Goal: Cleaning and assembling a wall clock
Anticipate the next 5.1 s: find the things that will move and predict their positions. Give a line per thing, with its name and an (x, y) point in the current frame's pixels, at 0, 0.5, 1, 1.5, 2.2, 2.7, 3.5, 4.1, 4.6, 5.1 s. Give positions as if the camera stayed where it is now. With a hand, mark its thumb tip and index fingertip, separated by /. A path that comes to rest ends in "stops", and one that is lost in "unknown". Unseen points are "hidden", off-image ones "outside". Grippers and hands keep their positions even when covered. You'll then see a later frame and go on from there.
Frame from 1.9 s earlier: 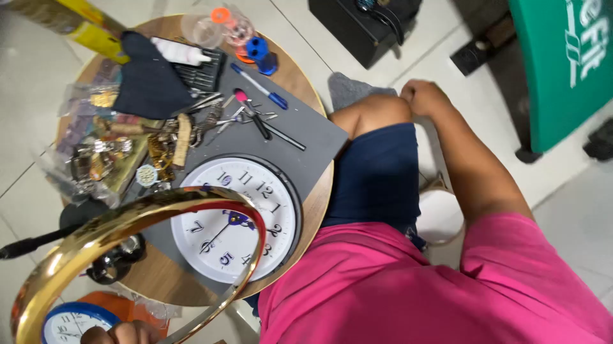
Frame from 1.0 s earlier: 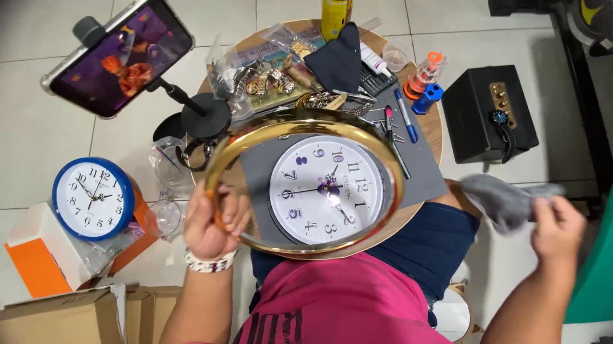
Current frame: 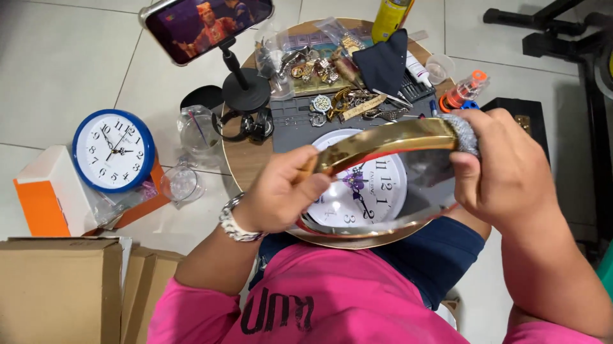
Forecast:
gold clock bezel ring: (378, 178) (375, 166) (395, 189) (393, 183) (421, 220) (428, 203) (415, 211) (437, 191) (403, 176) (405, 171)
grey knitted cloth: (460, 139) (460, 128) (454, 140) (459, 137) (455, 174) (440, 152) (430, 188) (436, 181) (402, 163) (407, 158)
left hand: (327, 180)/(321, 184) (295, 157)/(291, 171) (335, 171)/(314, 184) (342, 172)/(330, 181) (369, 184)/(362, 197) (356, 166)/(360, 129) (398, 196)/(392, 175) (395, 165)/(394, 170) (368, 171)/(372, 154) (371, 164)/(379, 139)
right hand: (461, 152)/(459, 114) (456, 150)/(466, 96) (490, 179)/(463, 127) (500, 146)/(489, 143) (393, 209)/(387, 160) (485, 177)/(476, 136) (455, 203)/(453, 177) (467, 180)/(470, 164) (434, 168)/(428, 146) (439, 160)/(435, 142)

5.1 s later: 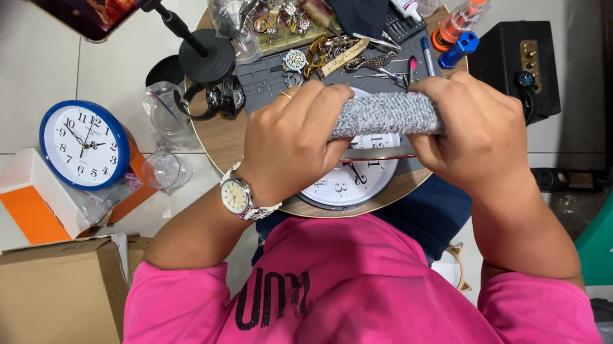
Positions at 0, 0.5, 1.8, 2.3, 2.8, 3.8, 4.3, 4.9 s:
gold clock bezel ring: (383, 132) (376, 130) (379, 136) (378, 130) (366, 140) (354, 124) (347, 119) (347, 135)
grey knitted cloth: (385, 115) (376, 119) (382, 127) (380, 120) (366, 131) (358, 102) (351, 96) (353, 101)
left hand: (341, 129)/(346, 98) (347, 149)/(319, 105) (304, 140)/(324, 107) (351, 115)/(354, 103) (336, 133)/(336, 133) (288, 129)/(291, 107) (277, 122)/(281, 95) (291, 129)/(303, 96)
right hand: (423, 112)/(416, 91) (420, 145)/(432, 96) (443, 126)/(440, 106) (417, 128)/(399, 94) (403, 124)/(375, 98) (403, 111)/(391, 83) (403, 107)/(393, 78) (409, 117)/(391, 74)

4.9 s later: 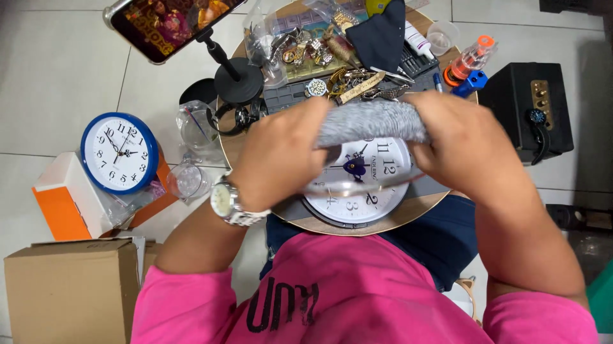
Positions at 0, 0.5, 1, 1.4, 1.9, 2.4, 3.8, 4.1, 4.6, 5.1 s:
gold clock bezel ring: (362, 153) (387, 146) (365, 136) (356, 135) (353, 133) (352, 130) (354, 138) (347, 141) (354, 139) (355, 141)
grey knitted cloth: (370, 123) (388, 115) (371, 117) (357, 117) (357, 111) (357, 102) (357, 105) (349, 119) (357, 116) (357, 115)
left hand: (313, 145)/(325, 117) (316, 142)/(331, 108) (345, 111)/(348, 112) (309, 144)/(318, 107) (299, 135)/(309, 102) (295, 125)/(301, 93) (323, 116)/(333, 105) (290, 139)/(296, 114) (294, 139)/(305, 111) (298, 138)/(304, 113)
right hand: (420, 141)/(404, 102) (460, 121)/(434, 85) (396, 118)/(391, 107) (405, 131)/(386, 94) (413, 122)/(396, 94) (407, 119)/(398, 92) (392, 116)/(385, 100) (403, 126)/(392, 106) (412, 129)/(400, 101) (405, 125)/(402, 102)

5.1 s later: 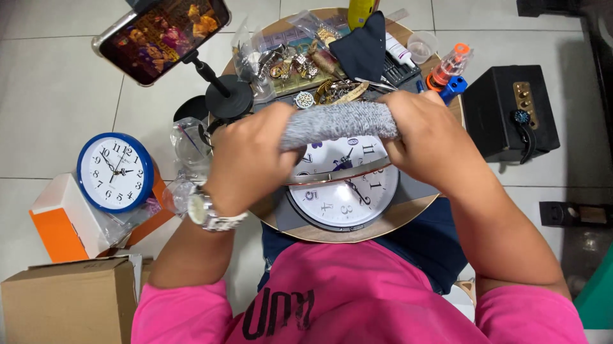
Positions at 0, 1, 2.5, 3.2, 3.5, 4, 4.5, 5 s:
gold clock bezel ring: (339, 148) (346, 148) (340, 142) (336, 149) (336, 147) (344, 138) (344, 140) (328, 166)
left hand: (284, 148)/(288, 125) (291, 152)/(299, 119) (310, 145)/(312, 122) (285, 142)/(288, 127) (318, 147)/(320, 125) (319, 143)/(317, 118) (304, 145)/(303, 115) (301, 146)/(292, 124)
right hand: (387, 131)/(381, 109) (410, 115)/(390, 86) (387, 134)/(382, 118) (386, 144)/(380, 122) (362, 150)/(351, 123) (377, 141)/(375, 123) (393, 145)/(386, 127) (381, 147)/(380, 132)

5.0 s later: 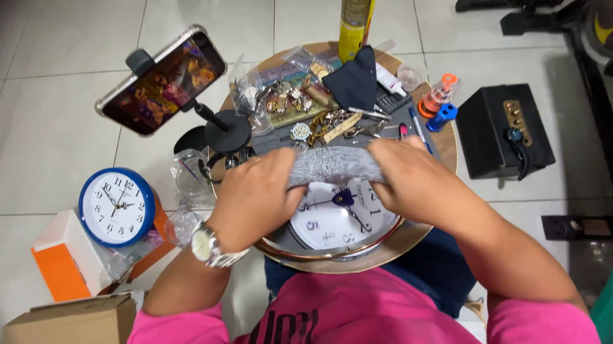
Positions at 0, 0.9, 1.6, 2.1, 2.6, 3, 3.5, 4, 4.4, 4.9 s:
gold clock bezel ring: (328, 204) (336, 174) (332, 183) (329, 182) (335, 186) (321, 190) (328, 168) (330, 171) (332, 174) (323, 169)
grey knitted cloth: (335, 164) (338, 151) (334, 164) (329, 160) (340, 163) (323, 169) (329, 152) (329, 142) (331, 147) (327, 152)
left hand: (300, 186)/(291, 166) (316, 173)/(308, 153) (293, 193)/(290, 165) (282, 187)/(289, 155) (313, 186)/(315, 167) (258, 192)/(272, 159) (273, 181)/(288, 148) (284, 172)/(297, 146) (315, 156)/(319, 161) (280, 179)/(274, 154)
right hand: (378, 183)/(375, 170) (381, 166)/(374, 151) (383, 168)/(389, 152) (380, 160)/(383, 145) (356, 176)/(360, 151) (363, 188)/(390, 167) (376, 161)/(392, 149) (364, 158)/(379, 140) (349, 162)/(353, 154) (365, 165)/(389, 147)

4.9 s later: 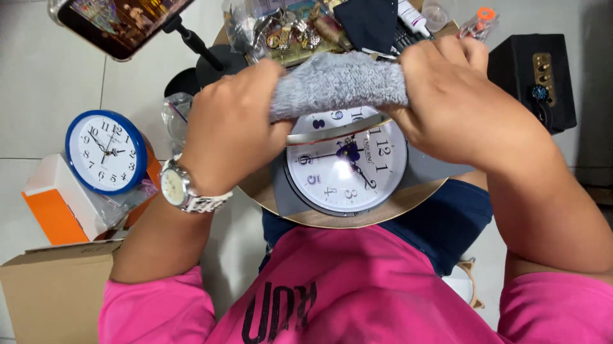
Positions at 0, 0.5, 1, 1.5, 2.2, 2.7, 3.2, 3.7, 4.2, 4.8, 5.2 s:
gold clock bezel ring: (333, 107) (324, 108) (337, 101) (313, 116) (309, 144) (317, 159) (329, 81) (331, 24) (331, 31) stops
grey knitted cloth: (339, 86) (328, 90) (342, 75) (274, 80) (255, 123) (267, 132) (167, 148) (199, 168) (299, 149) (395, 159) (416, 156)
left hand: (281, 117)/(275, 84) (263, 122)/(268, 87) (306, 113)/(305, 85) (223, 111)/(213, 95) (242, 134)/(242, 130) (253, 142)/(258, 142) (147, 159)/(133, 138) (171, 170)/(165, 151) (288, 166)/(294, 160) (141, 34)/outside (97, 23)/outside
right hand: (383, 106)/(415, 84) (380, 114)/(402, 88) (377, 91)/(391, 75) (412, 144)/(422, 47) (403, 154)/(385, 146) (393, 172)/(383, 175) (421, 89)/(411, 90) (395, 5)/(391, 9) (373, 103)/(368, 55) (416, 168)/(411, 151) (433, 167)/(435, 151)

